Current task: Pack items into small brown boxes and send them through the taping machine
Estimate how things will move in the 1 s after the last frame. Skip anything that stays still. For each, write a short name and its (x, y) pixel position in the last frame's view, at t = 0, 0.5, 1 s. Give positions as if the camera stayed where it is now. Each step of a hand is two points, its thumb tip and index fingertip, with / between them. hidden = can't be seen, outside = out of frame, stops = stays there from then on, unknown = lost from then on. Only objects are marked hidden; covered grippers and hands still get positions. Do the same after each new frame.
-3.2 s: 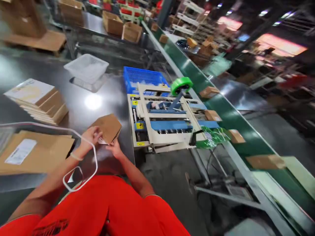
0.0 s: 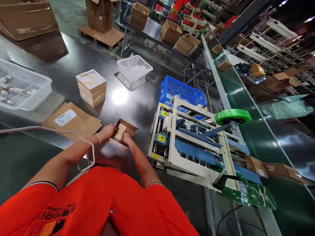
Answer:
right hand: (119, 138)/(121, 136) (120, 139)/(121, 138) (128, 126)/(129, 124)

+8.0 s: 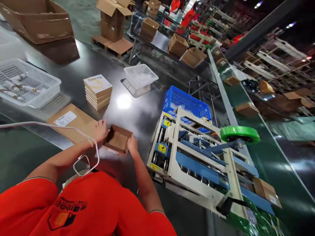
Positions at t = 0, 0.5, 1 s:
flat white and tan product box: (97, 84) (97, 84) (115, 106)
left hand: (110, 128)/(108, 125) (109, 135)/(111, 131) (109, 133)/(110, 132)
right hand: (130, 139)/(128, 138) (104, 95)/(101, 85) (121, 104)/(119, 97)

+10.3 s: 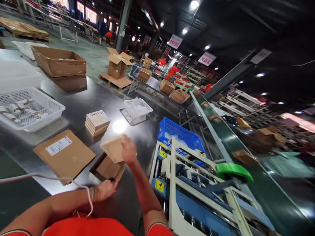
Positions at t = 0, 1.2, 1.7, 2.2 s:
small brown box with label: (107, 170) (116, 164) (112, 167) (111, 170)
left hand: (112, 193)/(118, 183) (108, 168)/(108, 166) (106, 175)/(108, 165) unknown

